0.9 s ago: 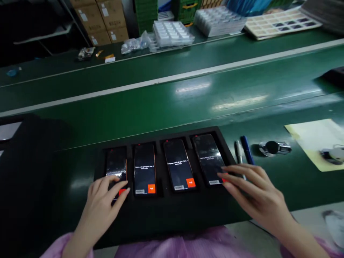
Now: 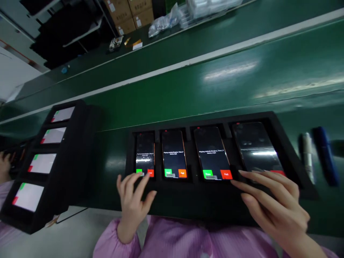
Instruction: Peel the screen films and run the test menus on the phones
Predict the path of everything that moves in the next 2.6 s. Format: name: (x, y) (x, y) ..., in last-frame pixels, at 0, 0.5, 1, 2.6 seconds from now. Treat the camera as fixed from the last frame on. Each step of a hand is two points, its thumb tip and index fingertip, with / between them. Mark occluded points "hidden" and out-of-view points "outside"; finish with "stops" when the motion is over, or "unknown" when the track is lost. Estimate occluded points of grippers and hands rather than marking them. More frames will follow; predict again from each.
left hand: (151, 186)/(150, 174) (157, 185)/(160, 176) (142, 143)/(140, 138) (141, 155)/(141, 146)
right hand: (242, 186)/(233, 178) (239, 199)/(230, 177) (256, 136)/(245, 132) (222, 143)/(218, 137)

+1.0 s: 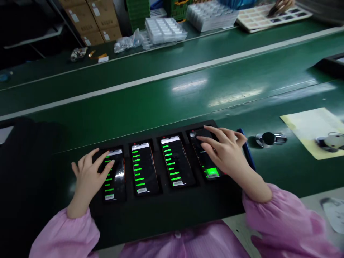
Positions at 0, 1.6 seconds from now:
left hand: (108, 161)/(108, 155) (108, 174)/(108, 164)
right hand: (202, 142)/(196, 138) (180, 151)/(178, 145)

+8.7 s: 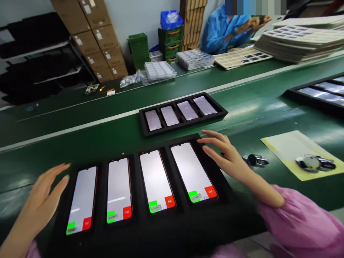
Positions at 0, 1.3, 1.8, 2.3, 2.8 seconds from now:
clear screen film with barcode label: (193, 171) (198, 198) (189, 191) (196, 191) (185, 152)
left hand: (80, 172)/(91, 163) (194, 222)/(197, 226) (157, 176)/(167, 179) (144, 168)/(154, 163) (145, 160)/(142, 160)

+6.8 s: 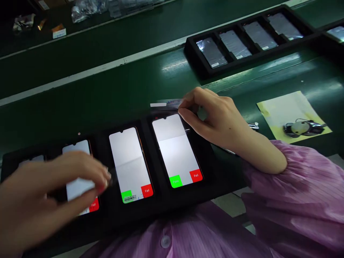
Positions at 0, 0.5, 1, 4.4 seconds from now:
black foam tray of four phones: (105, 174) (105, 174) (105, 174) (117, 171)
clear screen film with barcode label: (169, 119) (185, 149) stops
clear screen film with barcode label: hidden hidden (130, 175) (66, 137)

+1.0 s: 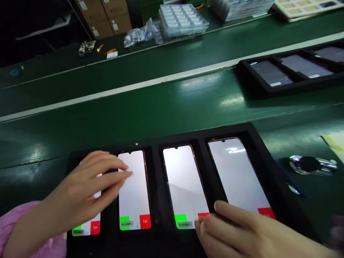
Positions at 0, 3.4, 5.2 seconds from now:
black foam tray of four phones: (159, 190) (165, 187) (168, 184)
clear screen film with barcode label: (183, 197) (130, 145) (134, 192)
left hand: (116, 178)/(130, 174) (71, 176)/(82, 161) (54, 164)/(64, 161)
right hand: (202, 234)/(211, 239) (132, 142)/(138, 137) (102, 208)/(101, 221)

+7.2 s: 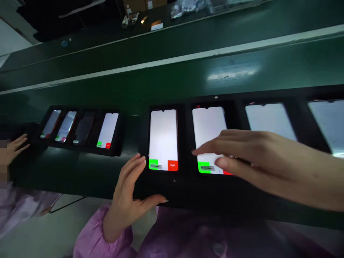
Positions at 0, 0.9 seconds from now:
left hand: (164, 192)/(147, 160) (212, 175)/(211, 146)
right hand: (212, 150)/(205, 137) outside

